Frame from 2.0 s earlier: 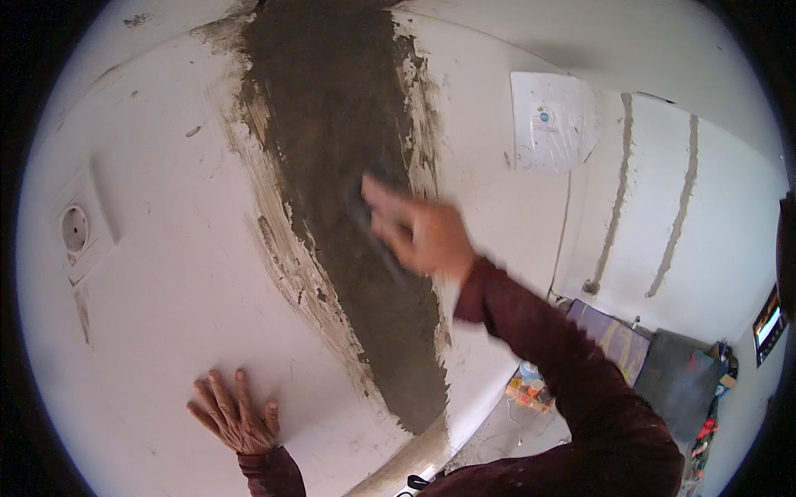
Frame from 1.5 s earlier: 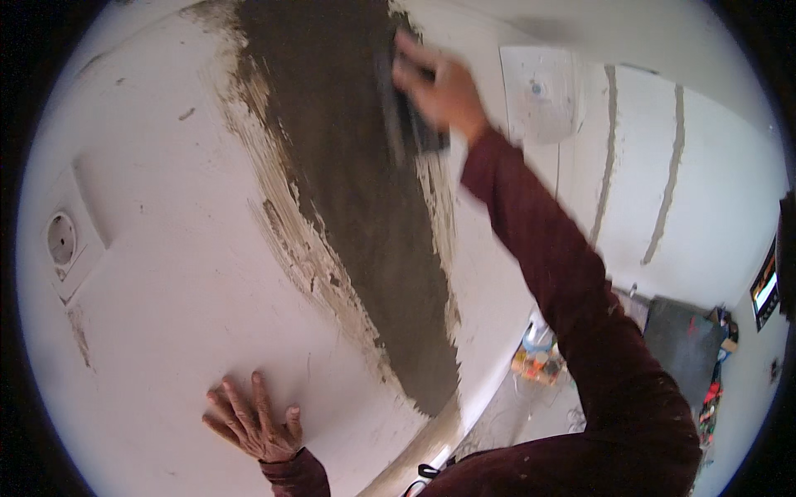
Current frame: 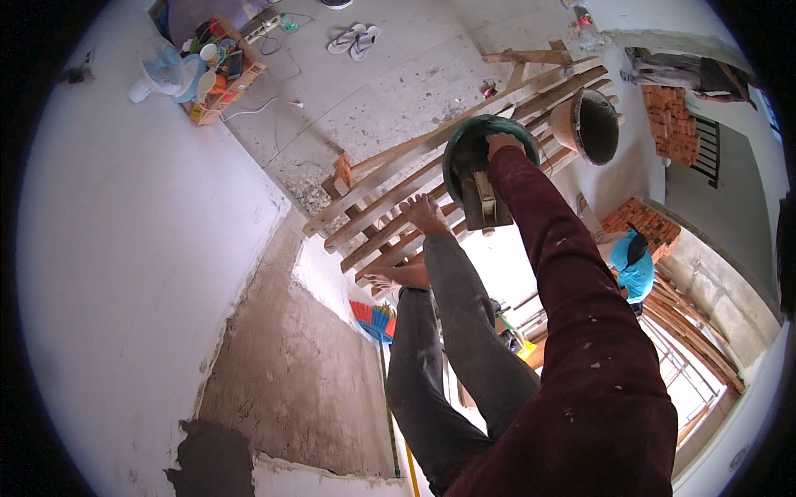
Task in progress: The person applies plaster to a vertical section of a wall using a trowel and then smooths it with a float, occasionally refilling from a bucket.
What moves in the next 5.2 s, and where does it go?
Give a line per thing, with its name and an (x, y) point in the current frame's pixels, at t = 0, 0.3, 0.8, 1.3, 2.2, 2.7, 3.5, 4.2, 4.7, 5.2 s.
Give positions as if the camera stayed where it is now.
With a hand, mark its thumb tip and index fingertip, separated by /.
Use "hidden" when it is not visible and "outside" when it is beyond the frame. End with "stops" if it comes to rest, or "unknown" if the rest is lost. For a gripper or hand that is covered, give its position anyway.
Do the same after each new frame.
black rectangular plastering float: (473, 158) (431, 147) outside hidden hidden hidden hidden hidden hidden hidden
right hand: (493, 151)/(494, 143) (457, 148)/(444, 134) outside unknown

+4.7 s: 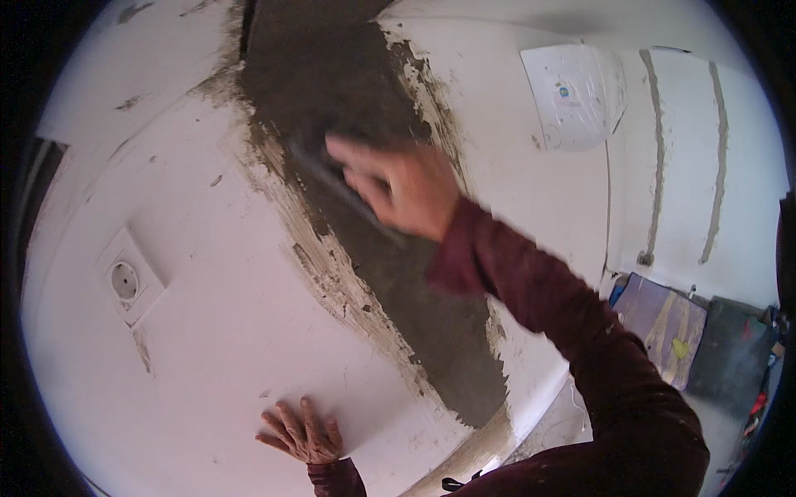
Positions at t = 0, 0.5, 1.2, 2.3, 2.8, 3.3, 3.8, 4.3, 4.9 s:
black rectangular plastering float: (352, 178) (389, 122) (433, 242) (403, 132) (374, 169) (383, 196) (362, 194) (429, 97) (423, 174)
right hand: (359, 179)/(338, 150) (384, 112)/(377, 87) (437, 249)/(417, 218) (389, 109)/(384, 79) (370, 157)/(350, 121) (381, 199)/(364, 165) (370, 203)/(346, 170) (420, 91)/(410, 62) (427, 173)/(404, 148)

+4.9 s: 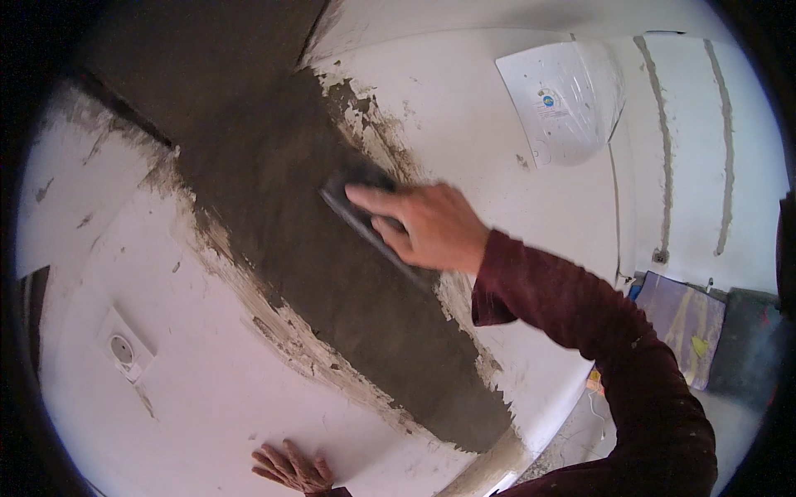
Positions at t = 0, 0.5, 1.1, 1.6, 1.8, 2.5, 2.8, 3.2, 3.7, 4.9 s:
black rectangular plastering float: (383, 224) (387, 147) (384, 171) (352, 174) (370, 173) (314, 164) (256, 221) (294, 171) (225, 244) (271, 224)
right hand: (386, 223)/(362, 196) (382, 133)/(364, 102) (379, 162)/(360, 129) (344, 168)/(326, 136) (361, 159)/(344, 122) (291, 160)/(284, 117) (228, 196)/(234, 158) (284, 164)/(252, 138) (195, 241)/(180, 197) (262, 222)/(238, 185)

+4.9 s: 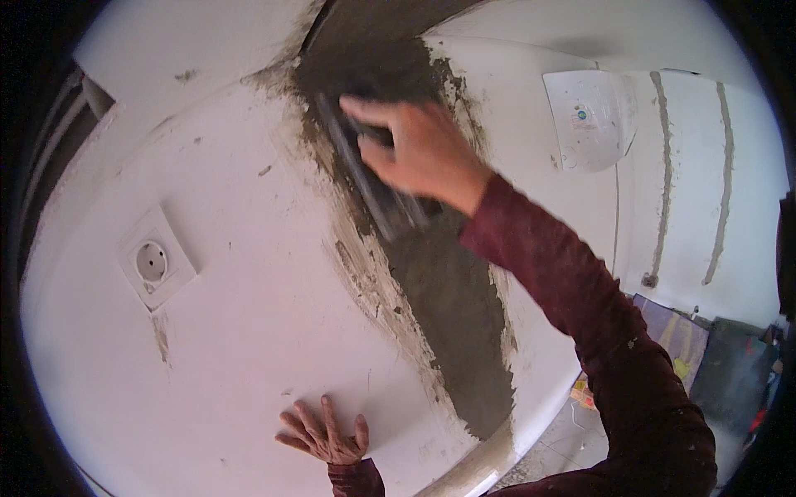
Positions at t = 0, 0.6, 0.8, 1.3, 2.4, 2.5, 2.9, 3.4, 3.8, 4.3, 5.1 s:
black rectangular plastering float: (377, 159) (393, 156) (382, 216) (394, 184) (619, 462) (647, 484) outside outside hidden hidden hidden
left hand: (357, 417)/(321, 396) (365, 416)/(331, 395) (359, 421)/(324, 401) (358, 419)/(320, 399) (379, 354)/(354, 313) (288, 304)/(331, 278) (406, 361)/(401, 318) (539, 446)/(548, 429) (552, 471)/(556, 462) outside outside
right hand: (370, 156)/(350, 119) (384, 139)/(363, 102) (381, 213)/(356, 174) (391, 181)/(363, 145) (633, 450)/(628, 444) (665, 455)/(658, 450) unknown

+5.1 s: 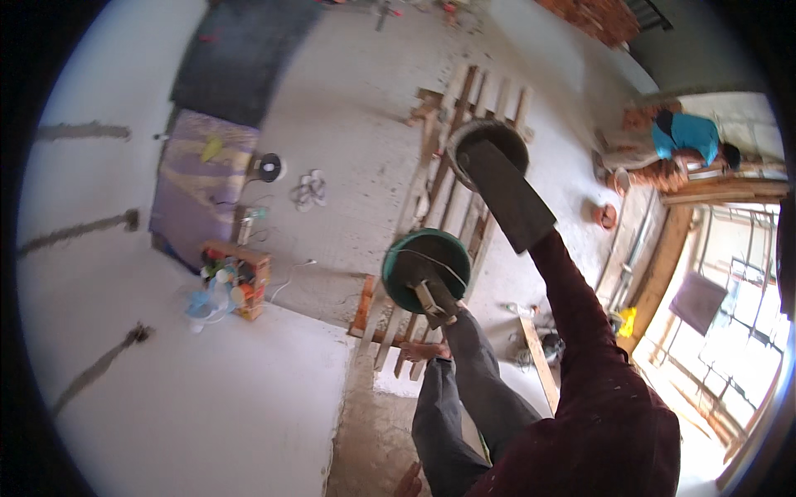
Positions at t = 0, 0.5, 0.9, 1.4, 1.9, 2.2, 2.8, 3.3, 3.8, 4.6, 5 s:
black rectangular plastering float: (510, 195) (214, 477) hidden hidden hidden hidden hidden hidden hidden hidden hidden
left hand: (419, 479)/(423, 465) outside unknown
right hand: (501, 173)/(494, 174) (205, 489)/(203, 462) unknown

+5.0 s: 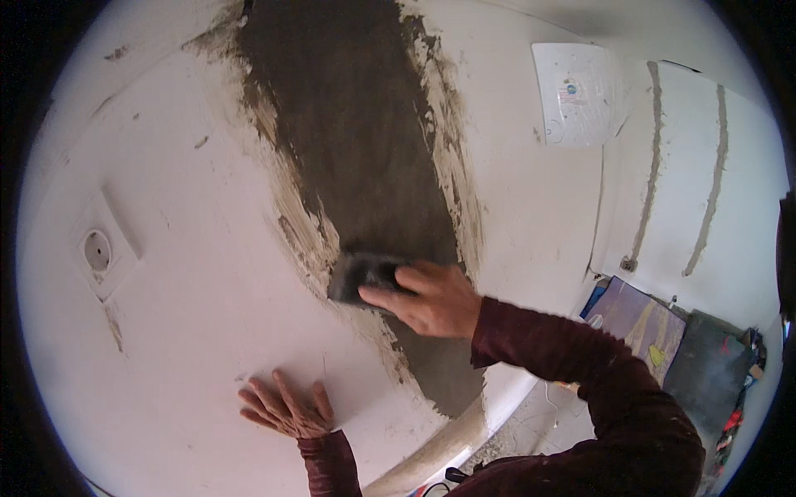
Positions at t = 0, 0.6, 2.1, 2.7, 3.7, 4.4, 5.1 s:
black rectangular plastering float: (386, 283) (396, 218) (410, 50) (447, 74) (446, 117) (405, 113) (411, 155)
right hand: (384, 294)/(353, 274) (393, 224)/(379, 185) (424, 77)/(411, 18) (466, 94)/(446, 60) (448, 124)/(438, 81) (396, 101)/(382, 69) (408, 162)/(395, 131)

